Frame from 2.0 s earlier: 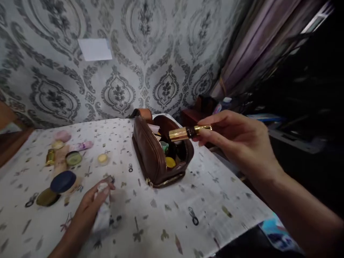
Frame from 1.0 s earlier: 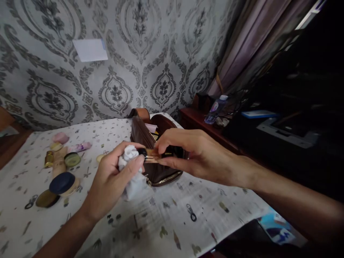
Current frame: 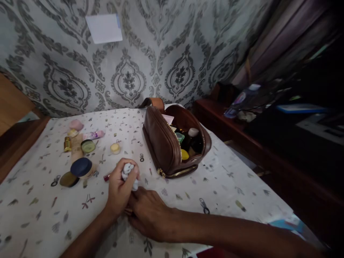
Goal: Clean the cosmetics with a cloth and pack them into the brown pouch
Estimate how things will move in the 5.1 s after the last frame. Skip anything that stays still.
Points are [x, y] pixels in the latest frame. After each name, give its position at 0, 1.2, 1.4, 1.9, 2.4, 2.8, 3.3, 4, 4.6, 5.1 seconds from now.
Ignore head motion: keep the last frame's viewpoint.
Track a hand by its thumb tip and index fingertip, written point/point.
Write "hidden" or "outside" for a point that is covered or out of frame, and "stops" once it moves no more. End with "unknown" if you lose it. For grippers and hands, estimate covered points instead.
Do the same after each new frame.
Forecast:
gold and dark cosmetic bottle: [129, 210] [189, 140] stops
white cloth: [130, 174] [129, 175] [130, 175] [131, 176] [131, 176] [132, 176] [156, 193] stops
left hand: [137, 165]/[136, 170] [137, 168]/[134, 172] [138, 168]/[135, 172] [139, 169]/[137, 174] [139, 171]/[137, 174] [140, 172]/[139, 174] [159, 192]/[165, 189] [156, 193]/[160, 191] stops
right hand: [130, 221]/[125, 205] [188, 138]/[186, 134] [188, 138]/[184, 133] [190, 140]/[187, 136] [190, 141]/[188, 138] [191, 141]/[189, 138] [189, 141]/[189, 138] [190, 143]/[189, 140] stops

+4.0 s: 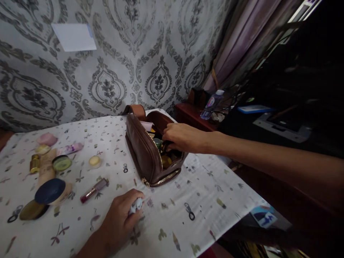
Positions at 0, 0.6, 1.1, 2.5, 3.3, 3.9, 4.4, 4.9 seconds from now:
gold and dark cosmetic bottle: [166, 146] [165, 146] [166, 146] [169, 142] [174, 147] [169, 198] [178, 193] [196, 151]
white cloth: [136, 206] [137, 205] [136, 205] [136, 205] [136, 206] [153, 205] [165, 202] [160, 179]
left hand: [139, 205]/[144, 202] [140, 205]/[144, 203] [140, 205]/[145, 203] [138, 204]/[145, 200] [137, 208]/[142, 196] [172, 203]/[171, 189] [179, 201]/[175, 195] [157, 174]/[167, 155]
right hand: [169, 148]/[168, 145] [169, 149]/[167, 145] [170, 150]/[167, 145] [174, 142]/[172, 140] [179, 147]/[176, 145] [177, 205]/[171, 193] [181, 197]/[168, 188] [201, 153]/[200, 149]

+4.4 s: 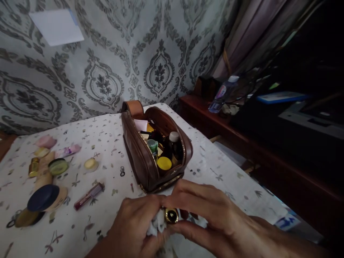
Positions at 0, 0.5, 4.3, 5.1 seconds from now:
gold and dark cosmetic bottle: [172, 215] [194, 164] [149, 114] [171, 101]
white cloth: [157, 223] [151, 193] hidden hidden
left hand: [174, 224]/[171, 213] [149, 186]/[160, 163] unknown
right hand: [175, 225]/[158, 211] [201, 168]/[200, 162] [148, 109]/[144, 111] [155, 89]/[164, 90]

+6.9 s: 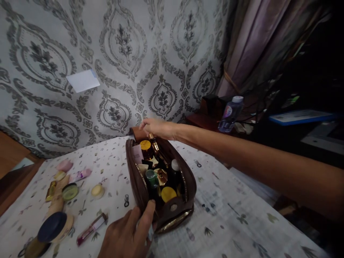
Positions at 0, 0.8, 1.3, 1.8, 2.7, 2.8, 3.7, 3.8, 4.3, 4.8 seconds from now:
gold and dark cosmetic bottle: [155, 145] [156, 153] [156, 157] [150, 160] hidden hidden hidden hidden hidden hidden
white cloth: hidden hidden hidden [116, 236] [36, 249] outside outside outside outside outside
cream jar with navy lid: [54, 228] [54, 228] [54, 228] [54, 228] [51, 238] [57, 250] [93, 250] [97, 239] [89, 243] [92, 246]
left hand: [135, 227]/[153, 202] [135, 227]/[152, 202] [137, 224]/[152, 201] [120, 234]/[121, 209] [45, 239]/[50, 223] outside/[55, 238] [72, 237]/[91, 223] [71, 236]/[93, 217] [62, 243]/[81, 214] [69, 256]/[80, 228]
right hand: [146, 133]/[140, 133] [152, 143]/[151, 146] [148, 149]/[149, 153] [148, 149]/[149, 157] outside outside/[60, 246] outside/[86, 235] outside/[88, 232] [82, 248]/[82, 235] outside/[84, 230]

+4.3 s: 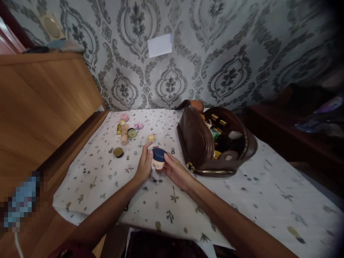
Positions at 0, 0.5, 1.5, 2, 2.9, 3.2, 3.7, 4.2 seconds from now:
white cloth: [153, 165] [154, 158] [152, 154] [154, 154] [153, 157] [154, 168] [153, 169] [156, 167]
cream jar with navy lid: [159, 158] [162, 160] [157, 160] [159, 160] [162, 160] [160, 157] [161, 154] [165, 151]
left hand: [151, 149]/[153, 143] [156, 155]/[156, 148] [159, 157]/[156, 145] [163, 165]/[156, 144] [162, 163]/[160, 148] [165, 163]/[157, 146] [164, 162]/[158, 146] [159, 154]/[162, 150]
right hand: [164, 154]/[157, 152] [160, 158]/[157, 150] [160, 157]/[156, 156] [163, 155]/[163, 158] [169, 154]/[165, 153] [161, 165]/[166, 149] [162, 161]/[164, 145] [161, 158]/[167, 145]

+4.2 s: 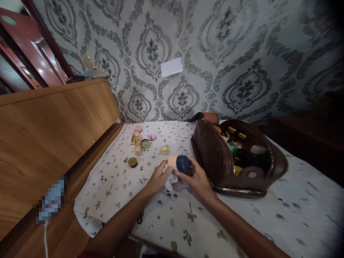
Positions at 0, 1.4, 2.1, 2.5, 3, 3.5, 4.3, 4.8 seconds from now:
white cloth: [170, 180] [171, 170] [181, 172] [171, 169] [168, 165] [169, 168] [171, 163] [168, 163]
cream jar with navy lid: [179, 164] [175, 176] [180, 176] [179, 169] [174, 171] stops
left hand: [173, 166]/[175, 163] [179, 175]/[180, 165] [176, 173]/[183, 170] [179, 175]/[175, 156] [184, 182]/[172, 157] [176, 176]/[175, 161] [180, 182]/[177, 164] [173, 173]/[176, 163]
right hand: [175, 170]/[180, 157] [175, 181]/[171, 171] [174, 175]/[176, 172] [177, 168]/[176, 166] [177, 165]/[170, 166] [174, 169]/[173, 166] [174, 166]/[173, 166] [170, 170]/[173, 166]

